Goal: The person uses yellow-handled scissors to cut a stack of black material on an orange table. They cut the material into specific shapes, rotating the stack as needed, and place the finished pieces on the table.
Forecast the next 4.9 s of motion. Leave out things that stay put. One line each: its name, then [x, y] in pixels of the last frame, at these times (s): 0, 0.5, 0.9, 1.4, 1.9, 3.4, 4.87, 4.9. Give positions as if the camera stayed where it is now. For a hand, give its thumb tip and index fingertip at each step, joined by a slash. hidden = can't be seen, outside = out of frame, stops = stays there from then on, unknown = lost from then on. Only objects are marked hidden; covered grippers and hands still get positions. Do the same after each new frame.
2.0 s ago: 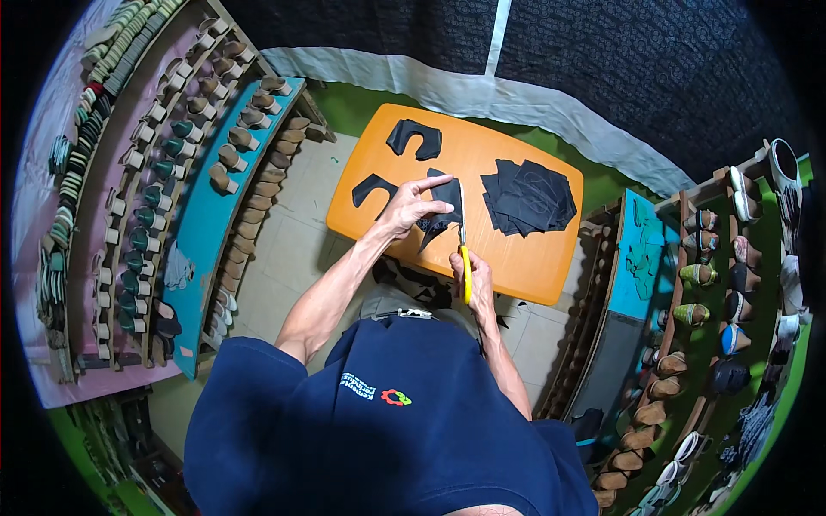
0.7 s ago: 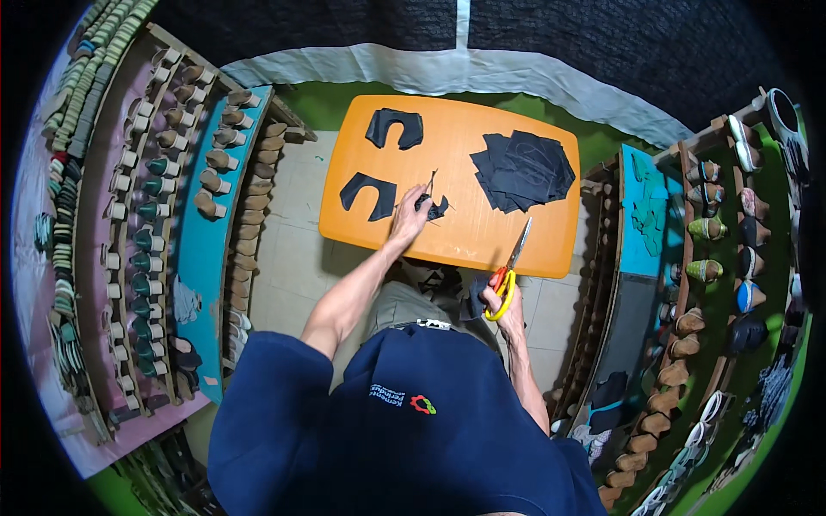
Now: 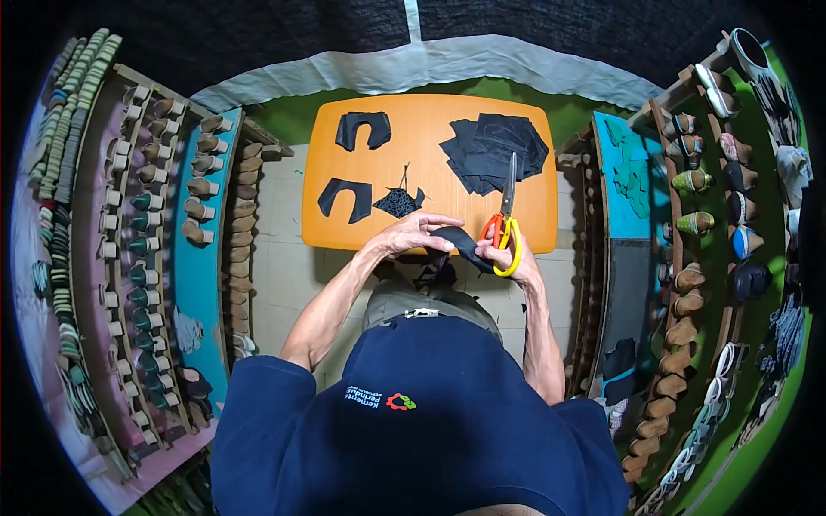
yellow-handled scissors: [505, 219] [485, 210] [479, 209] [494, 203] [444, 247] [432, 242] [429, 255] [429, 255]
black U-shaped fabric piece: [461, 244] [438, 240] [429, 256] [424, 201] [397, 182] [393, 187] [400, 216] [399, 216]
left hand: [448, 251]/[462, 219] [429, 255]/[443, 245] [413, 262]/[438, 262] [411, 226]/[417, 198] [406, 196]/[407, 167] [406, 208]/[404, 169] [399, 225]/[409, 192] [399, 226]/[409, 193]
right hand: [481, 249]/[489, 235] [466, 239]/[473, 227] [452, 235]/[458, 224] [477, 213]/[485, 224] [431, 261]/[443, 267] [417, 262]/[442, 269] [428, 266]/[433, 282] [427, 265]/[433, 282]

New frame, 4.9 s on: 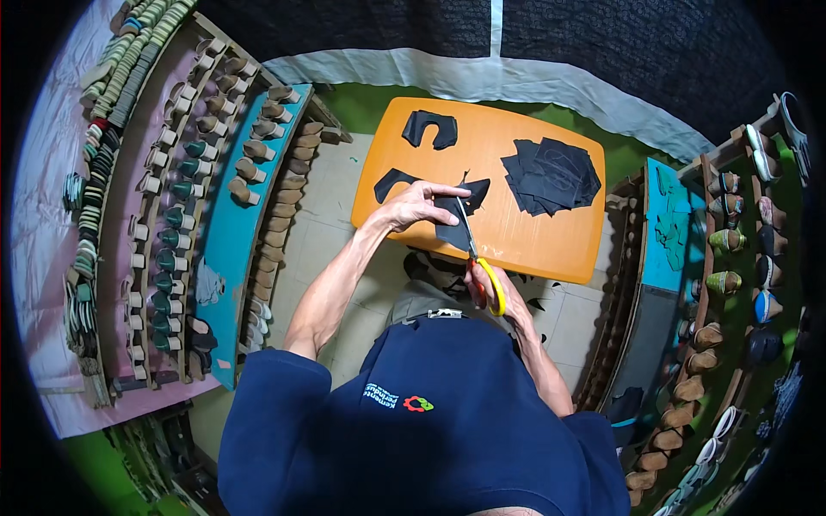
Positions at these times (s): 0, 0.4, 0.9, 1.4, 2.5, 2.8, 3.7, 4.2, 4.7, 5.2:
yellow-handled scissors: [475, 258] [476, 260] [484, 281] [481, 278] [470, 270] stops
black U-shaped fabric piece: [456, 214] [457, 216] [474, 236] [478, 236] [475, 226] stops
left hand: [454, 223]/[469, 195] [455, 223]/[467, 198] [470, 240]/[483, 224] [476, 239]/[489, 225] [470, 227]/[487, 222] stops
right hand: [472, 267]/[472, 285] [474, 268]/[474, 287] [483, 281]/[480, 304] [481, 279]/[472, 302] [467, 271]/[455, 292] stops

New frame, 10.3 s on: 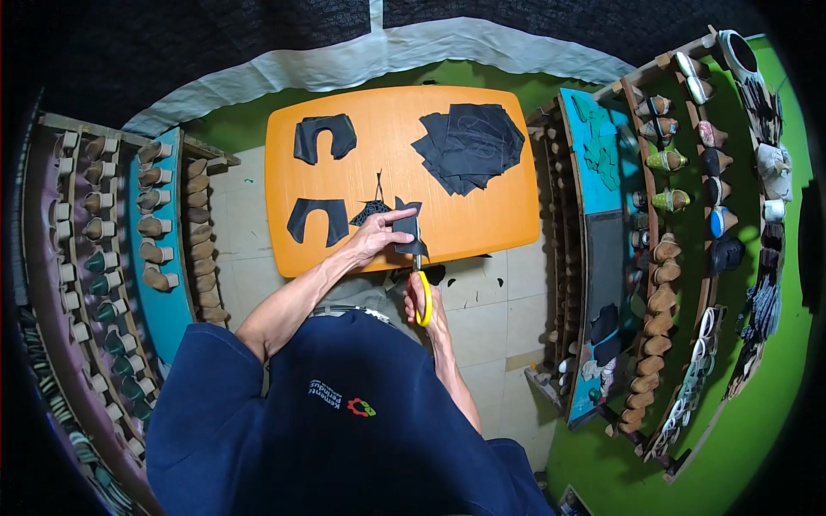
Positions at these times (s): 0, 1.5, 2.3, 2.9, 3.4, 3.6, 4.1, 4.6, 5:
yellow-handled scissors: [418, 267] [414, 261] [424, 244] [440, 234] [394, 255] [403, 251] [412, 229] [409, 236] [449, 257]
black U-shaped fabric piece: [408, 228] [406, 234] [404, 223] [416, 238] [372, 272] [366, 264] [329, 211] [330, 212] [350, 202]
patterned black fabric offcut: [373, 209] [373, 209] [373, 209] [373, 209] [373, 209] [373, 209] [373, 209] [373, 209] [413, 207]
left hand: [411, 239]/[415, 211] [408, 239]/[408, 208] [407, 227]/[401, 196] [398, 246]/[386, 212] [368, 241]/[398, 247] [379, 252]/[387, 254] [320, 207]/[319, 209] [332, 217]/[328, 194] [418, 214]/[401, 185]
right hand: [413, 273]/[408, 295] [403, 265]/[410, 289] [414, 244]/[414, 268] [408, 254]/[419, 251] [382, 277]/[387, 278] [383, 264]/[383, 263] [389, 252]/[402, 253] [404, 256]/[418, 254] [432, 271]/[444, 279]

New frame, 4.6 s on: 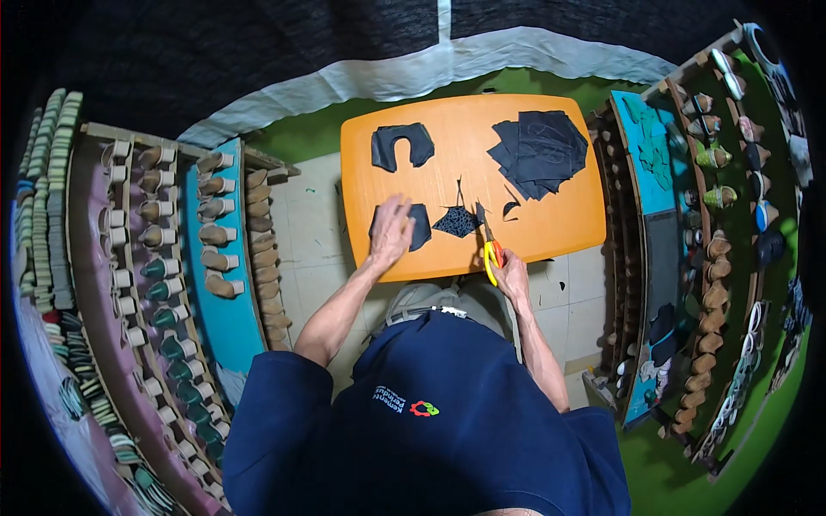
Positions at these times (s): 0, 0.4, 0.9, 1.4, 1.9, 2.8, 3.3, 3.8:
yellow-handled scissors: [488, 240] [528, 259] [550, 289] [481, 214] [458, 193] [560, 221] [559, 246] [566, 241]
black U-shaped fabric piece: [412, 218] [431, 208] [431, 208] [433, 208] [429, 205] [404, 138] stops
patterned black fabric offcut: [456, 221] [493, 212] hidden hidden hidden hidden hidden hidden
small curved black fabric scrap: [510, 208] [510, 208] [560, 246] stops
left hand: [414, 223]/[409, 200] [494, 219]/[477, 192] [524, 281]/[534, 269] [416, 217]/[392, 197] [415, 211]/[407, 209] [510, 157]/[506, 151] [515, 152]/[507, 135] [528, 151]/[531, 139]
right hand: [485, 260]/[496, 258] [513, 274]/[523, 281] [532, 297]/[538, 303] [477, 231]/[490, 221] [452, 213]/[467, 200] [549, 227]/[566, 227] [553, 256]/[565, 250] [559, 251]/[569, 244]

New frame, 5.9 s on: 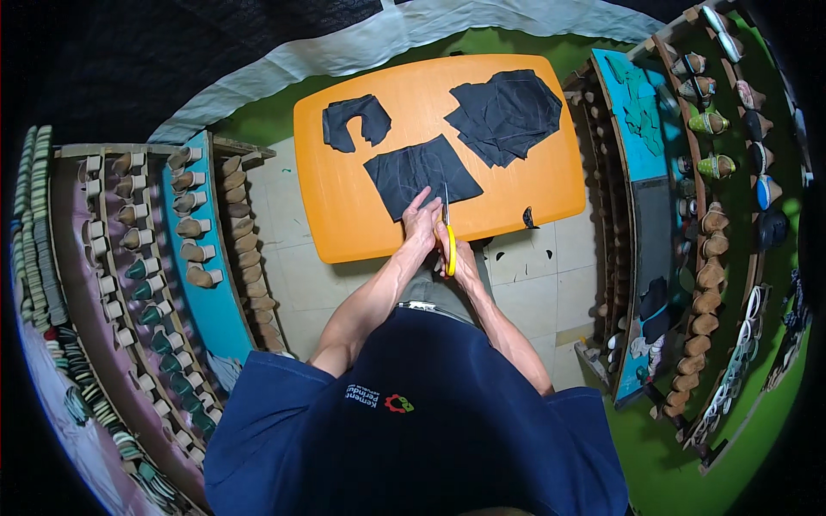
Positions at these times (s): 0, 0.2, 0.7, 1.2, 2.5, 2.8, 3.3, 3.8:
rectangular black fabric sheet: [422, 177] [422, 177] [423, 181] [424, 182] [426, 191] stops
left hand: [439, 201]/[429, 186] [439, 201]/[428, 186] [442, 207]/[431, 191] [440, 208]/[431, 191] [427, 217]/[421, 196] stops
right hand: [441, 225]/[441, 254] [441, 227]/[445, 255] [442, 221]/[445, 249] [443, 219]/[447, 246] [454, 230]/[447, 257] [455, 230]/[454, 259] [455, 232]/[460, 259] [456, 229]/[451, 257]

